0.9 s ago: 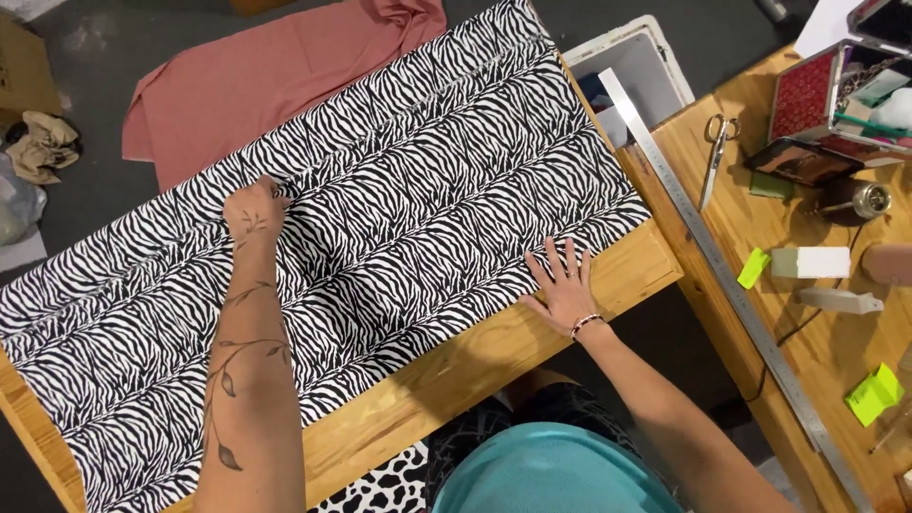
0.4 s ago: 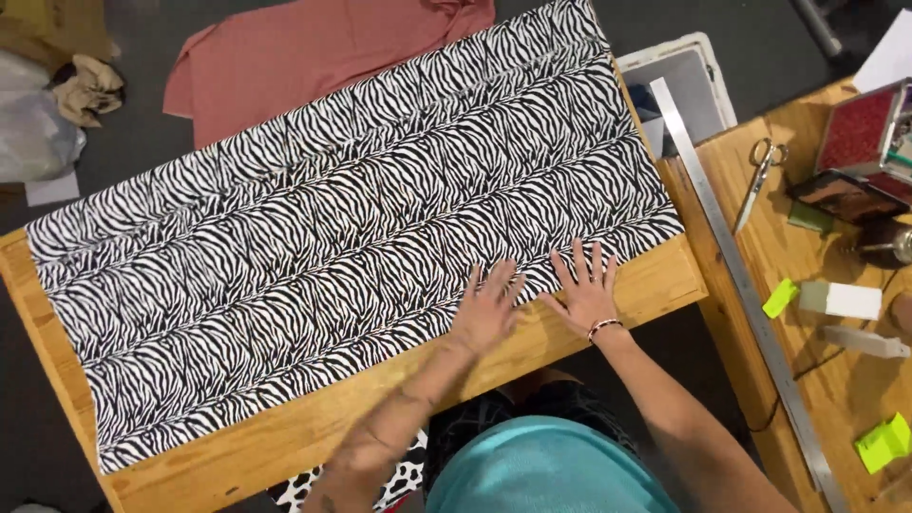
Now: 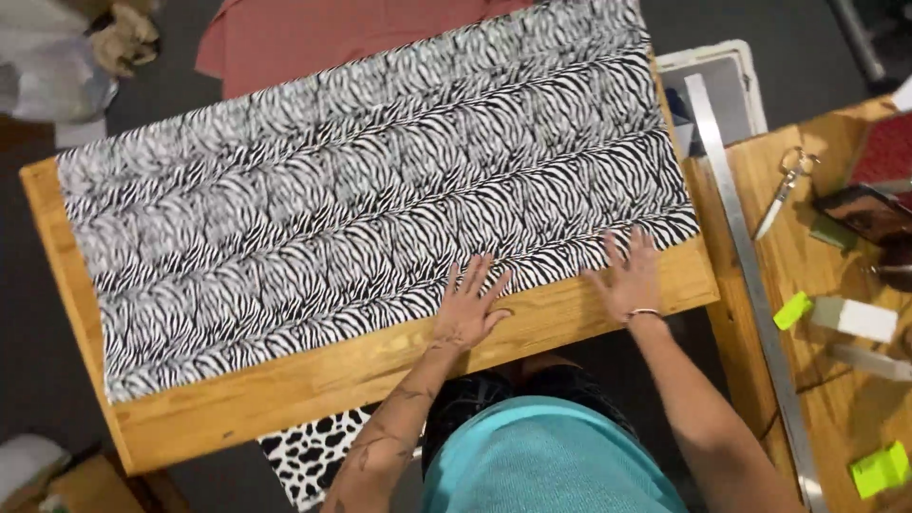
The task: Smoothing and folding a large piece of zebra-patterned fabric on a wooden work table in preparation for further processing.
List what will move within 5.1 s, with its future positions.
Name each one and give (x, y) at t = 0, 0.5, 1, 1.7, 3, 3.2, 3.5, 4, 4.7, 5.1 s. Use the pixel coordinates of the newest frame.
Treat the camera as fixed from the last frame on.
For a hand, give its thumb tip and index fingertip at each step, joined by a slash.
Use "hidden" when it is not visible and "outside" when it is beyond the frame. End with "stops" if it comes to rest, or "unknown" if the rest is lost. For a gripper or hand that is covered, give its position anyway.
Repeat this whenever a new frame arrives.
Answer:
shorter steel ruler: hidden hidden hidden hidden (763, 337) (765, 340) (760, 341) (747, 344) (710, 336) (575, 264)
left hand: (513, 313)/(511, 271) (320, 333)/(282, 316) (240, 358)/(183, 363) (394, 270)/(382, 231) (525, 272)/(486, 212) (527, 272)/(486, 211) (529, 272)/(488, 211) (527, 272)/(486, 212) (529, 273)/(488, 213) (524, 280)/(492, 205)
right hand: (581, 273)/(603, 231) (627, 252)/(663, 214) (626, 249)/(663, 211) (628, 250)/(663, 209) (756, 304)/(772, 291) (762, 301)/(772, 297) (724, 327)/(762, 311) (730, 327)/(740, 316) (698, 307)/(695, 282) (573, 268)/(571, 245)

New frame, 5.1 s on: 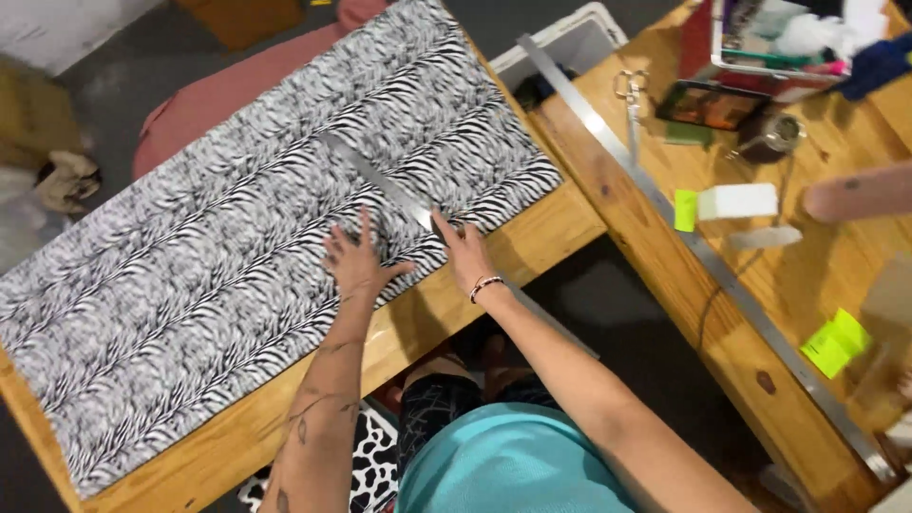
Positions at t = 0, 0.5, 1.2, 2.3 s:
shorter steel ruler: (447, 235) (432, 232) (420, 209) (415, 195)
left hand: (417, 266)/(364, 207) (406, 241)/(399, 185) (414, 244)/(389, 177) (403, 261)/(377, 202)
right hand: (444, 239)/(439, 220) (413, 239)/(422, 209) (441, 253)/(440, 224) (480, 299)/(475, 272)

